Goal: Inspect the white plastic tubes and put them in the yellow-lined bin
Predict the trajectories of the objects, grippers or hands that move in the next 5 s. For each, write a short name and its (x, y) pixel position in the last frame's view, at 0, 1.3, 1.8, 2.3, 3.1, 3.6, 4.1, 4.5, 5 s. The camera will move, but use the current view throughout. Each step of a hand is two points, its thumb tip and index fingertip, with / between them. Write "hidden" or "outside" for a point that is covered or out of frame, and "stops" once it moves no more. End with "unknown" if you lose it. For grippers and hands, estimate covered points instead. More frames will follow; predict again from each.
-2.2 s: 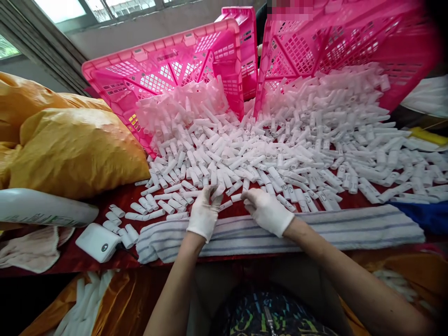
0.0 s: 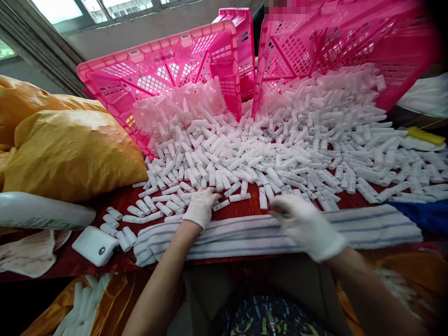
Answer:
white plastic tube: hidden (255, 202) (349, 227) hidden hidden hidden hidden hidden hidden
white plastic tube: hidden (234, 188) (234, 188) (234, 192) (280, 201) (297, 209) hidden hidden hidden
white plastic tube: hidden hidden hidden (247, 187) (247, 187) (247, 187) (259, 191) (268, 198) (286, 203)
translucent plastic cap: hidden hidden hidden hidden hidden hidden hidden (303, 192) (291, 199)
left hand: (211, 199)/(220, 197) (259, 204)/(254, 201) (255, 207)/(253, 203) (236, 198)/(232, 191) (272, 206)/(273, 217) (286, 210)/(288, 224) (262, 200)/(254, 194) (264, 202)/(260, 196) (275, 209)/(270, 204)
right hand: (275, 211)/(271, 209) (267, 191)/(267, 190) (328, 205)/(325, 207) unknown

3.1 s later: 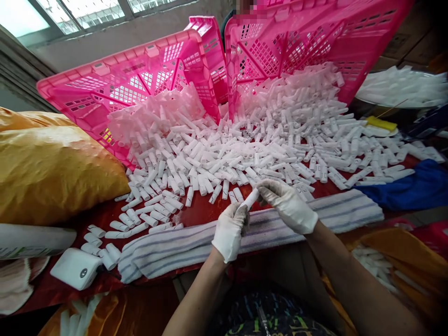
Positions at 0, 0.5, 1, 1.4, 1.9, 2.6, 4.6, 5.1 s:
white plastic tube: (250, 200) (265, 206) hidden hidden hidden hidden hidden hidden
white plastic tube: (225, 189) (225, 189) (239, 191) (245, 197) (257, 201) (313, 217) hidden hidden
white plastic tube: hidden hidden hidden hidden hidden hidden (261, 200) (268, 214)
translucent plastic cap: hidden hidden hidden (276, 188) (265, 196) hidden hidden hidden
left hand: (247, 205)/(250, 215) (259, 208)/(264, 220) (244, 199)/(237, 194) (244, 201)/(241, 196) (253, 207)/(249, 203) (266, 209)/(269, 209) (257, 202)/(257, 208) (264, 210)/(276, 228)
right hand: (257, 189)/(261, 188) (275, 199)/(273, 199) (291, 195)/(291, 193) (277, 181)/(279, 183) (268, 182)/(262, 187) (308, 204)/(307, 203) (273, 188)/(274, 190) (279, 205)/(274, 205)

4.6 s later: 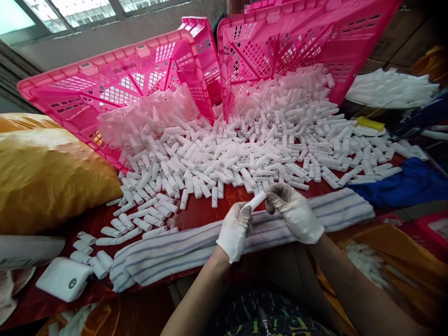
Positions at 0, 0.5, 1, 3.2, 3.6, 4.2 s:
white plastic tube: (255, 202) (263, 215) hidden hidden hidden hidden
white plastic tube: hidden hidden hidden (219, 198) (239, 199) (262, 210)
left hand: (251, 204)/(252, 209) (258, 212)/(271, 230) (221, 198)/(223, 194) (220, 204)/(216, 199) (239, 201)/(236, 197) (263, 209)/(263, 211)
right hand: (267, 189)/(268, 191) (273, 206)/(269, 207) (289, 200)/(280, 202) unknown

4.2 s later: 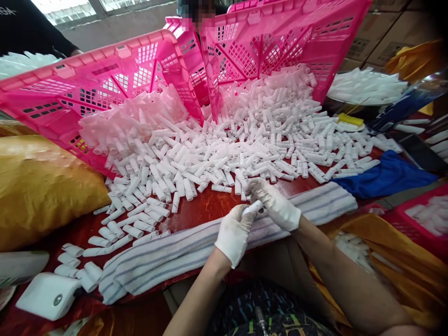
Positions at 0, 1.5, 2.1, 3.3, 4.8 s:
white plastic tube: hidden (234, 194) (247, 200) hidden hidden
left hand: (254, 208)/(254, 210) (236, 197)/(234, 193) (248, 206)/(246, 197) (209, 181)/(214, 173) (240, 200)/(238, 198)
right hand: (253, 185)/(252, 191) (275, 173)/(281, 166) (249, 184)/(248, 187) (316, 185)/(317, 187) (250, 188)/(250, 187)

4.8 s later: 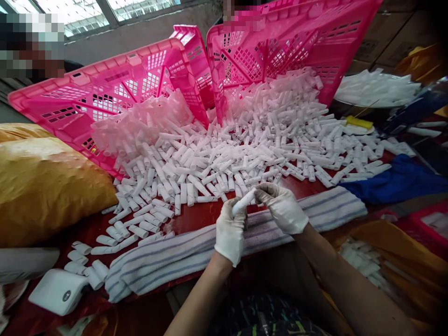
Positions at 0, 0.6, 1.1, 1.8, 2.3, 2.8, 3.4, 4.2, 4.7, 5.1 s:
white plastic tube: (244, 202) (254, 208) hidden hidden hidden hidden hidden hidden hidden hidden
white plastic tube: hidden hidden (215, 203) (246, 201) (252, 206) hidden hidden hidden hidden hidden
white plastic tube: hidden hidden hidden hidden hidden hidden (236, 196) (248, 203) hidden hidden
white plastic tube: hidden hidden hidden hidden hidden hidden (216, 194) (216, 194) (216, 191) (225, 199)
translucent plastic cap: hidden hidden hidden hidden hidden hidden (268, 175) (250, 197) hidden hidden
left hand: (244, 204)/(241, 201) (256, 216)/(254, 207) (217, 202)/(217, 200) (246, 205)/(249, 213) (249, 203)/(260, 221) (219, 193)/(227, 189) (238, 197)/(236, 192) (249, 208)/(254, 218) (222, 198)/(212, 192) (232, 200)/(226, 193)
right hand: (253, 191)/(254, 191) (267, 203)/(265, 199) (278, 184)/(274, 184) (249, 188)/(253, 186) (254, 197)/(251, 199) (302, 187)/(303, 187) (264, 176)/(269, 168) (249, 195)/(250, 193) (314, 191)/(318, 192) (269, 177)/(272, 170)

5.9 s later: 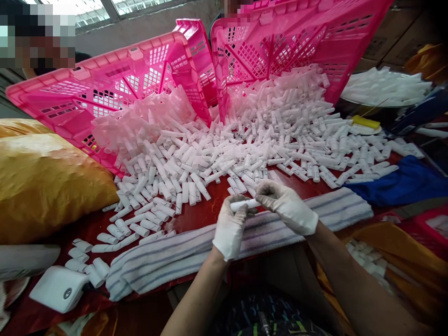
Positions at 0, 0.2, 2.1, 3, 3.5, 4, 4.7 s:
white plastic tube: hidden hidden hidden (222, 214) (222, 214) (229, 213) (247, 204)

